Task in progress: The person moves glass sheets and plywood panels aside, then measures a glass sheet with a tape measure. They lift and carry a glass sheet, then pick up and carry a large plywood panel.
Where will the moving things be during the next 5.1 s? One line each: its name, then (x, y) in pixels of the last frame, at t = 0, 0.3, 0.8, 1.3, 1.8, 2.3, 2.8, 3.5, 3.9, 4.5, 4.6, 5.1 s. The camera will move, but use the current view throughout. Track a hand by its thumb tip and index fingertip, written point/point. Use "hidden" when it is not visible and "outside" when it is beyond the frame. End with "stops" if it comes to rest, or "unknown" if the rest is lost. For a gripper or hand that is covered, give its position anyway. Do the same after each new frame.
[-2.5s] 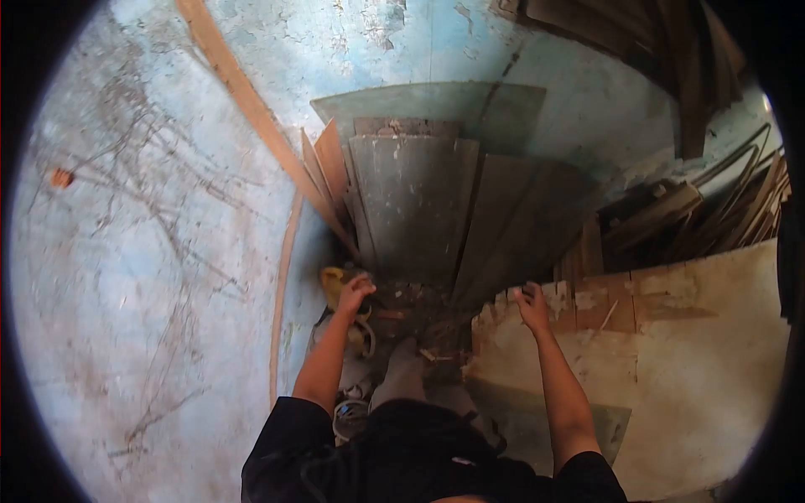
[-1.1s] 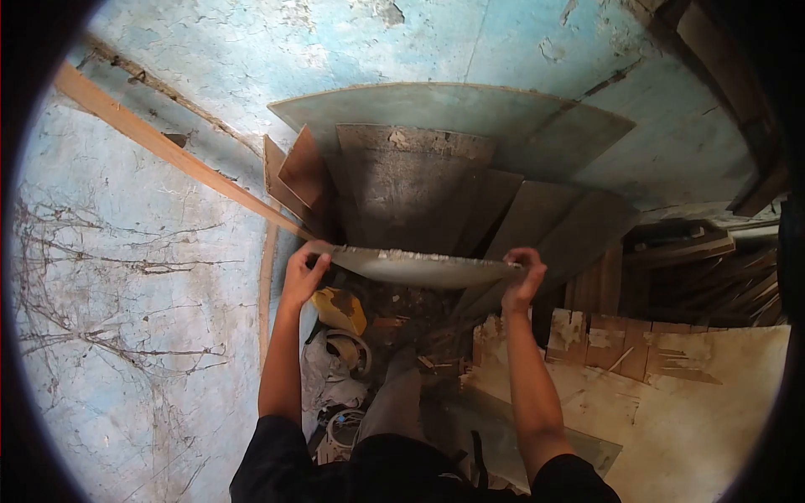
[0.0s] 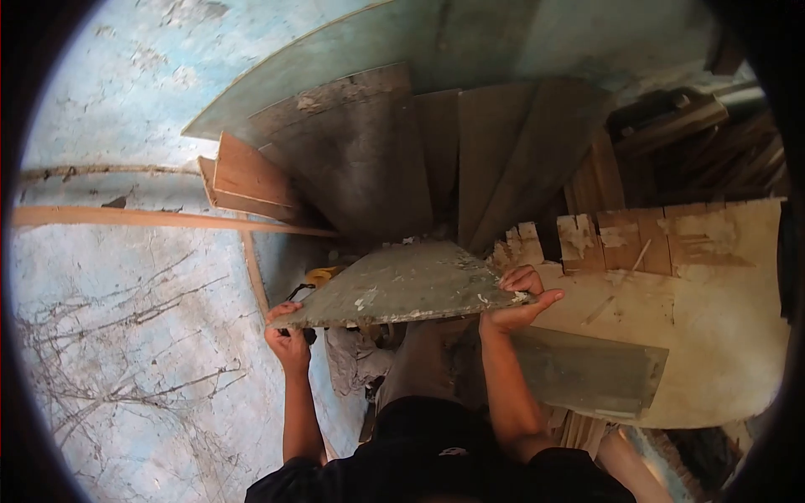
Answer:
paint-flecked greenish glass sheet: (405, 287) (421, 309) (500, 396) (535, 458) (539, 464) (544, 461) (564, 430) (589, 385) (587, 381) (585, 375) (586, 377) (577, 378)
black tape measure with yellow blade: (302, 333) (307, 344) (445, 428) (548, 479) (556, 475) (561, 473) (589, 442) (623, 387) (622, 390) (613, 390) (613, 390) (604, 388)
left hand: (298, 318)/(293, 309) (303, 329)/(295, 314) (459, 426)/(445, 396) (559, 477)/(557, 459) (565, 475)/(564, 467) (566, 474)/(566, 466) (597, 441)/(596, 436) (638, 391)/(636, 373) (635, 394)/(640, 375) (624, 396)/(631, 379) (624, 395)/(631, 379) (618, 391)/(623, 375)
right hand: (567, 296)/(515, 295) (590, 348)/(541, 340) (586, 472)/(567, 459) outside outside outside (590, 486)/(590, 472) (637, 438)/(629, 430) (638, 430)/(632, 422) (638, 424)/(634, 417) (639, 425)/(635, 419) (595, 442)/(592, 437)

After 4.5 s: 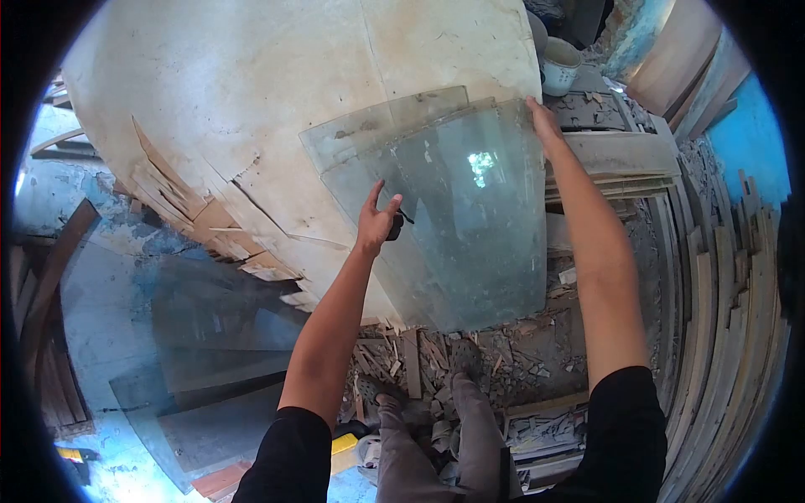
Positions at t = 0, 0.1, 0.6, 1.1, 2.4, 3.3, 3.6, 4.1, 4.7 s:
dusty gray tinted glass sheet: (226, 424) (226, 424) (226, 424) (226, 424) (219, 429) (221, 467) (226, 475) (379, 499) (519, 414)
black tape measure with yellow blade: (394, 226) (394, 226) (387, 248) (336, 486) hidden hidden hidden hidden (411, 455)
left hand: (401, 197)/(384, 182) (401, 198)/(385, 183) (389, 218)/(375, 206) (330, 473)/(334, 479) (196, 461)/(206, 463) (203, 495)/(206, 496) (195, 491)/(197, 490) (273, 500)/(275, 498) (421, 441)/(422, 434)
right hand: (525, 98)/(525, 105) (522, 97)/(524, 104) (559, 207)/(564, 201) (540, 401)/(543, 402) (171, 424)/(174, 411) (177, 453)/(171, 450) (185, 472)/(183, 468) outside (626, 430)/(633, 420)

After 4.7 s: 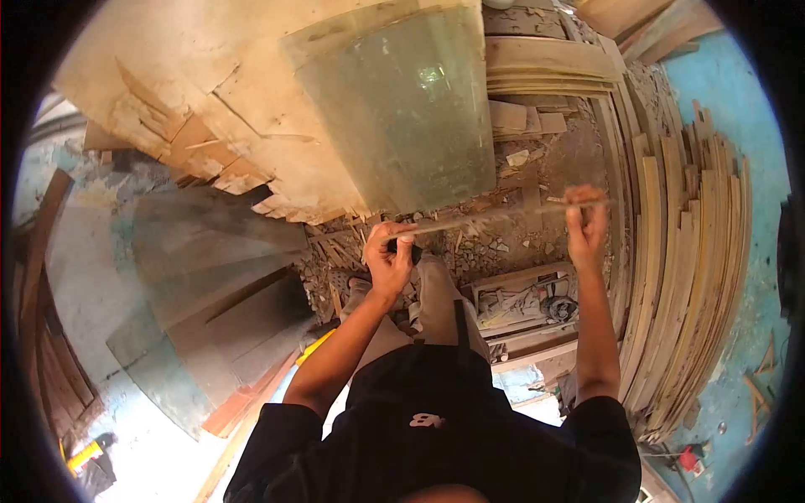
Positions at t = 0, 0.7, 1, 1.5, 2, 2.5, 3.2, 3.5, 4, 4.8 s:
dusty gray tinted glass sheet: (484, 224) (473, 145) (451, 99) (439, 84) (439, 83) (413, 97) stops
black tape measure with yellow blade: (405, 250) (410, 169) (393, 100) (384, 75) (388, 168) (309, 262) (241, 361) (223, 392) (234, 383) (250, 372)
left hand: (411, 231)/(410, 230) (408, 146)/(404, 162) (391, 71)/(384, 85) (383, 49)/(374, 54) (393, 142)/(391, 146) (331, 331)/(328, 328) (252, 377)/(259, 378) (217, 388)/(221, 390) (204, 383)/(200, 385) (243, 372)/(248, 385)
right hand: (570, 206)/(575, 200) (541, 110)/(542, 101) (495, 40)/(506, 39) (470, 16)/(483, 12) (472, 12)/(481, 10) (516, 199)/(527, 203) (283, 158)/(293, 148) (233, 291)/(231, 282) (225, 295)/(225, 283) (223, 360)/(217, 363)

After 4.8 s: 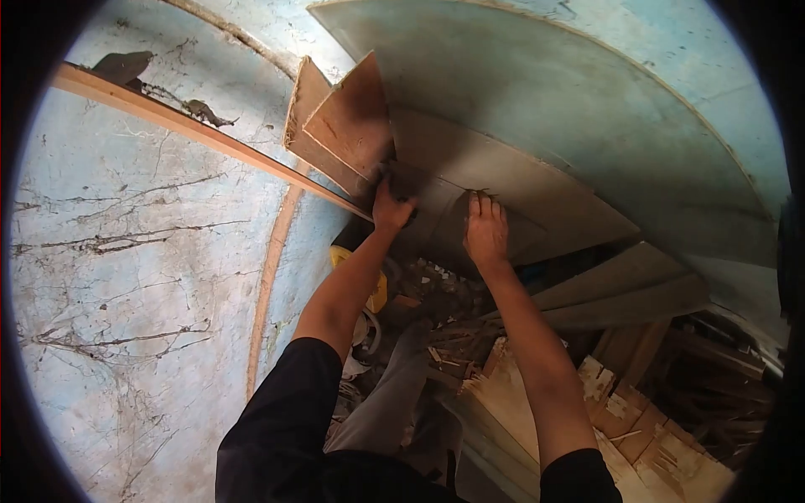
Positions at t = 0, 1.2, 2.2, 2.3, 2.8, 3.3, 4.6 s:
medium dark glass sheet: (472, 233) (432, 281) (435, 308) (435, 313) (435, 378) (407, 442) (413, 456)
black tape measure with yellow blade: (409, 215) hidden hidden hidden hidden hidden (447, 499)
left hand: (416, 198)/(386, 172) (385, 258)/(377, 244) (398, 297)/(399, 285) (406, 307)/(408, 297) (453, 416)/(463, 416) outside outside/(448, 500)
right hand: (470, 217)/(473, 193) (406, 280)/(419, 265) (438, 331)/(438, 324) (444, 346)/(445, 338) (468, 455)/(475, 448) outside outside

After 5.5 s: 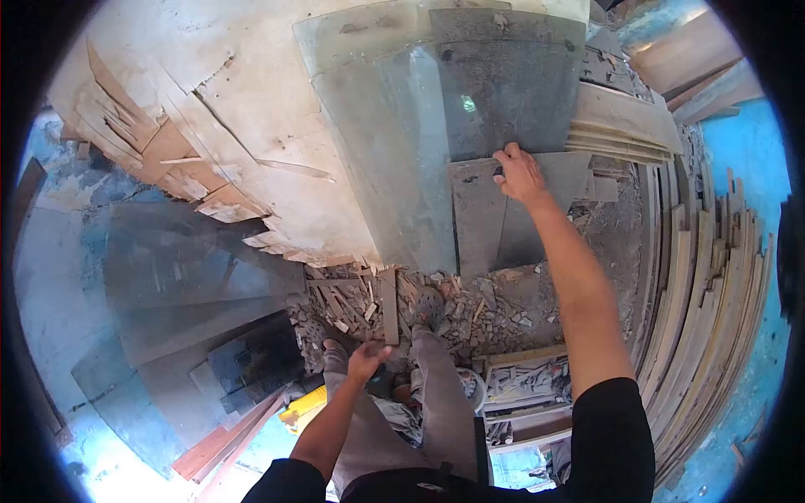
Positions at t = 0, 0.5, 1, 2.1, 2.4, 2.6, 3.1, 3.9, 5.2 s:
black tape measure with yellow blade: (394, 370) (360, 399) hidden (197, 459) (183, 457) (180, 453) (156, 447) (168, 465) (208, 455)
left hand: (389, 351)/(374, 346) (359, 381)/(354, 377) (332, 392)/(338, 388) (197, 454)/(206, 441) (182, 452)/(191, 445) (180, 452)/(189, 444) (206, 487)/(212, 483) (166, 461)/(171, 459) (200, 452)/(203, 447)
right hand: (500, 180)/(499, 158) (504, 181)/(502, 154) (516, 249)/(525, 239) (198, 474)/(183, 451) (186, 471)/(172, 446) (184, 466)/(171, 441) (168, 444)/(161, 427) (174, 482)/(159, 454) (148, 437)/(138, 420)

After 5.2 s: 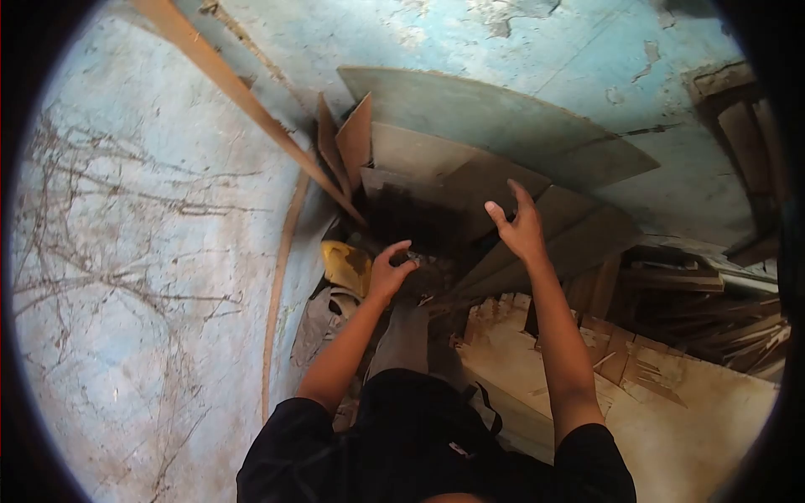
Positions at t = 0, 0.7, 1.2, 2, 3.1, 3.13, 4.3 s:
small dark glass pane: (415, 220) (415, 220) (415, 220) (415, 220) (408, 229) (408, 232) (397, 257)
black tape measure with yellow blade: (400, 258) (430, 209) (450, 177) (429, 179) (386, 221) (386, 224) hidden
left hand: (414, 261)/(408, 245) (445, 187)/(460, 148) (449, 179)/(461, 142) (427, 183)/(448, 159) (391, 222)/(388, 192) (391, 225)/(384, 197) (382, 237)/(384, 245)
right hand: (489, 203)/(512, 182) (490, 185)/(496, 161) (492, 180)/(498, 155) (448, 218)/(444, 199) (420, 230)/(422, 220) (419, 229)/(422, 219) (409, 241)/(412, 248)

